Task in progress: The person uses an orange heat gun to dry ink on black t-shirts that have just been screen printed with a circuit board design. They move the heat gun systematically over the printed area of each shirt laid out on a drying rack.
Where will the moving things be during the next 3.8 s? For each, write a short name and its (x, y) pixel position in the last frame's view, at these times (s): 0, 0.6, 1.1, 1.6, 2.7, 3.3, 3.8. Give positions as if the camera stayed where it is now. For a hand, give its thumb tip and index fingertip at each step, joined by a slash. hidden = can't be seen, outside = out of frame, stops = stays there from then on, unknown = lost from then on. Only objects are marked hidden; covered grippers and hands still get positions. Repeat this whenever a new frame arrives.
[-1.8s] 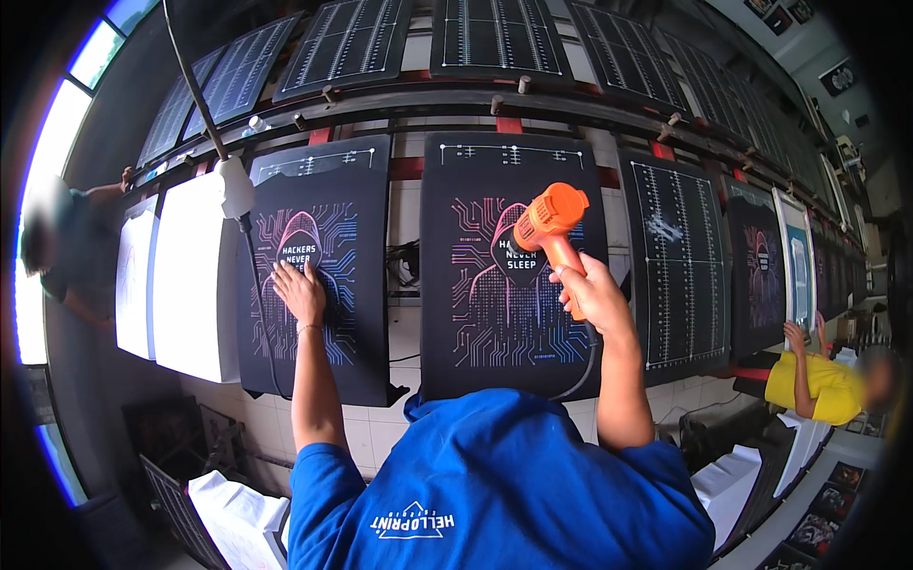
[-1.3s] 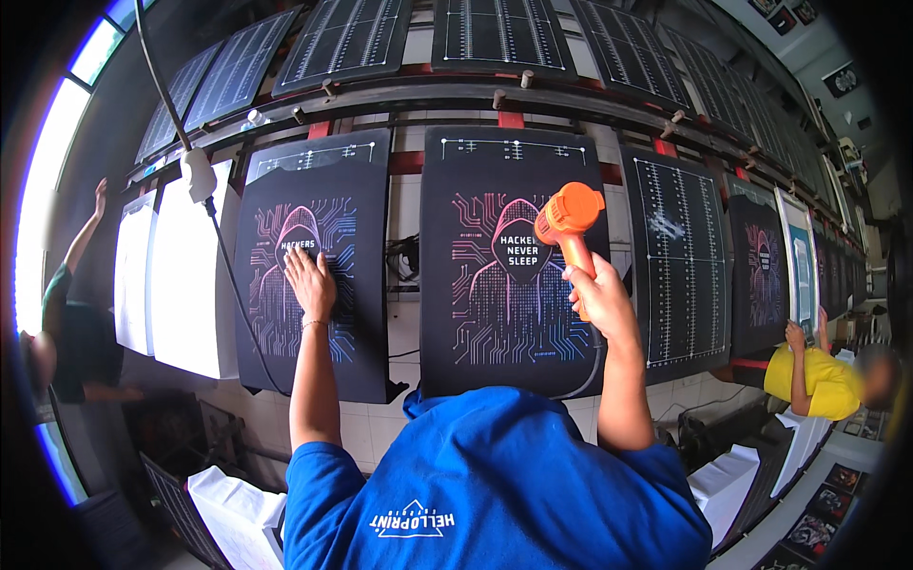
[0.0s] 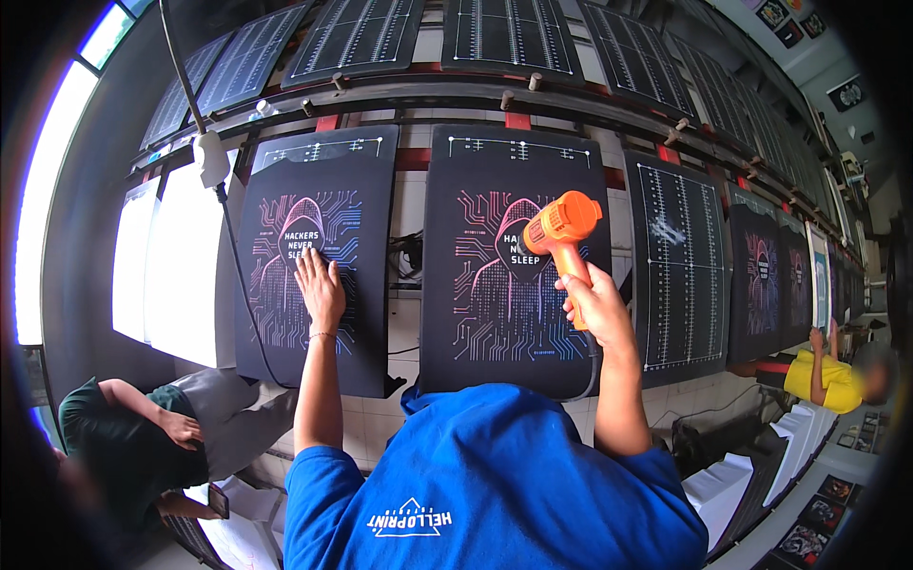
orange heat gun: (564, 234) (546, 232) (545, 243) (551, 243) (545, 234) (692, 316) (764, 372)
power cord with white plug socket: (211, 161) (211, 161) (211, 161) (249, 185) (538, 288) (694, 337) (761, 297)
left hand: (329, 264)/(308, 251) (346, 285)/(324, 270) (280, 303)/(242, 292) (313, 322)/(322, 334) (468, 390)/(459, 396) (589, 404)/(577, 411) (669, 353)/(661, 367)
right hand: (564, 278)/(559, 275) (551, 277)/(547, 275) (553, 288)/(548, 281) (559, 290)/(555, 284) (554, 287)/(552, 289) (674, 361)/(671, 343) (746, 405)/(745, 390)

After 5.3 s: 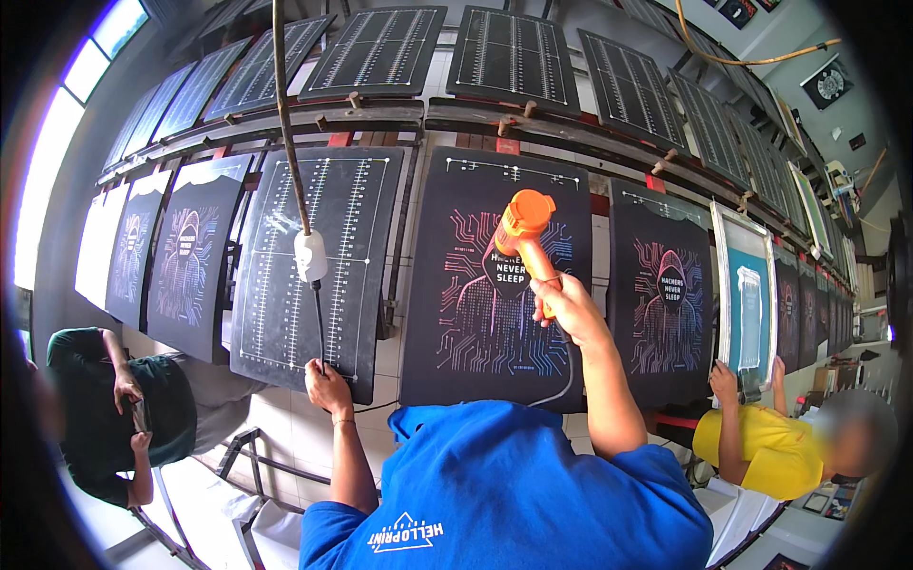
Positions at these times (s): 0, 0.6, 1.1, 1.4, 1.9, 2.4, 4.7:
orange heat gun: (526, 229) (517, 230) (526, 232) (531, 233) (548, 235) (550, 241) (526, 253)
power cord with white plug socket: (310, 256) (322, 266) (329, 267) (328, 260) (328, 261) (319, 260) (325, 255)
right hand: (535, 279)/(535, 291) (530, 280)/(530, 291) (536, 283)/(536, 292) (542, 283)/(543, 294) (556, 285)/(555, 293) (560, 291)/(559, 300) (537, 308)/(538, 314)

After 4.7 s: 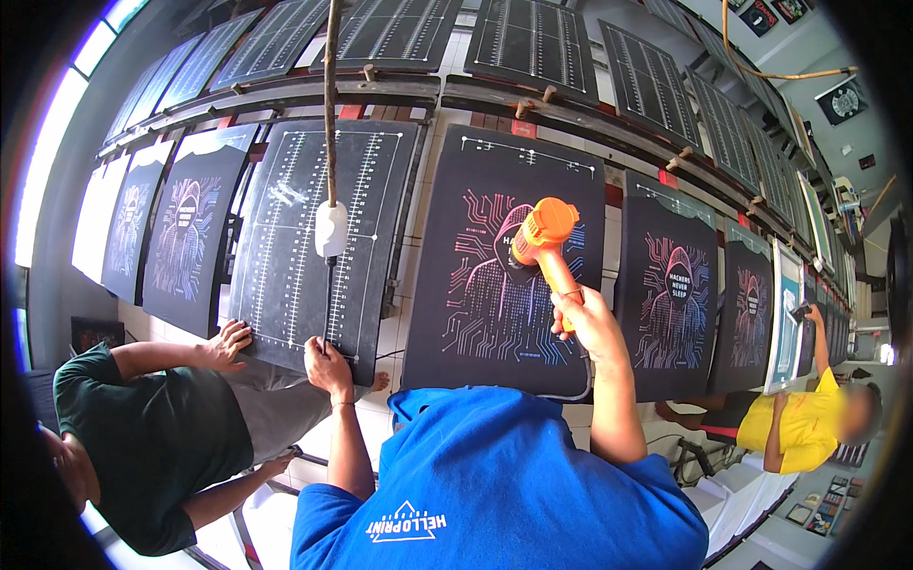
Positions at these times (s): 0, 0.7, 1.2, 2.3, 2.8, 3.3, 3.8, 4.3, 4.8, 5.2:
orange heat gun: (545, 238) (565, 241) (613, 271) (723, 268) (721, 267) (720, 267) (722, 269) (727, 271) (730, 275) (728, 280)
power cord with white plug socket: (331, 229) (322, 222) (330, 252) (458, 260) (428, 267) (464, 261) (437, 262) (454, 257) (456, 256) (449, 258)
left hand: (322, 341)/(317, 340) (318, 346)/(314, 341) (396, 384)/(388, 376) (506, 375)/(491, 371) stops
right hand: (553, 295)/(553, 302) (575, 294)/(573, 302) (623, 326)/(612, 331) (727, 307)/(719, 309) (725, 305)/(718, 309) (723, 306)/(715, 309) (726, 306)/(721, 312) (728, 307)/(722, 311) (732, 312)/(726, 315) (734, 317)/(727, 320)

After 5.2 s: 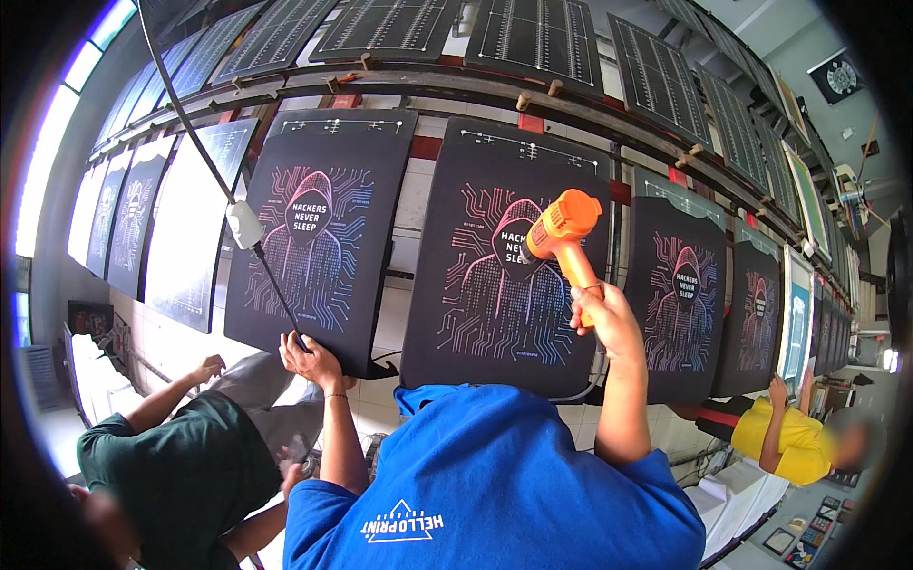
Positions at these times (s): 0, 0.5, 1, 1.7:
orange heat gun: (564, 231) (542, 221) (537, 234) (558, 234)
right hand: (575, 288)/(573, 294) (553, 279)/(553, 286) (554, 293)/(554, 296) (562, 296)/(564, 299)

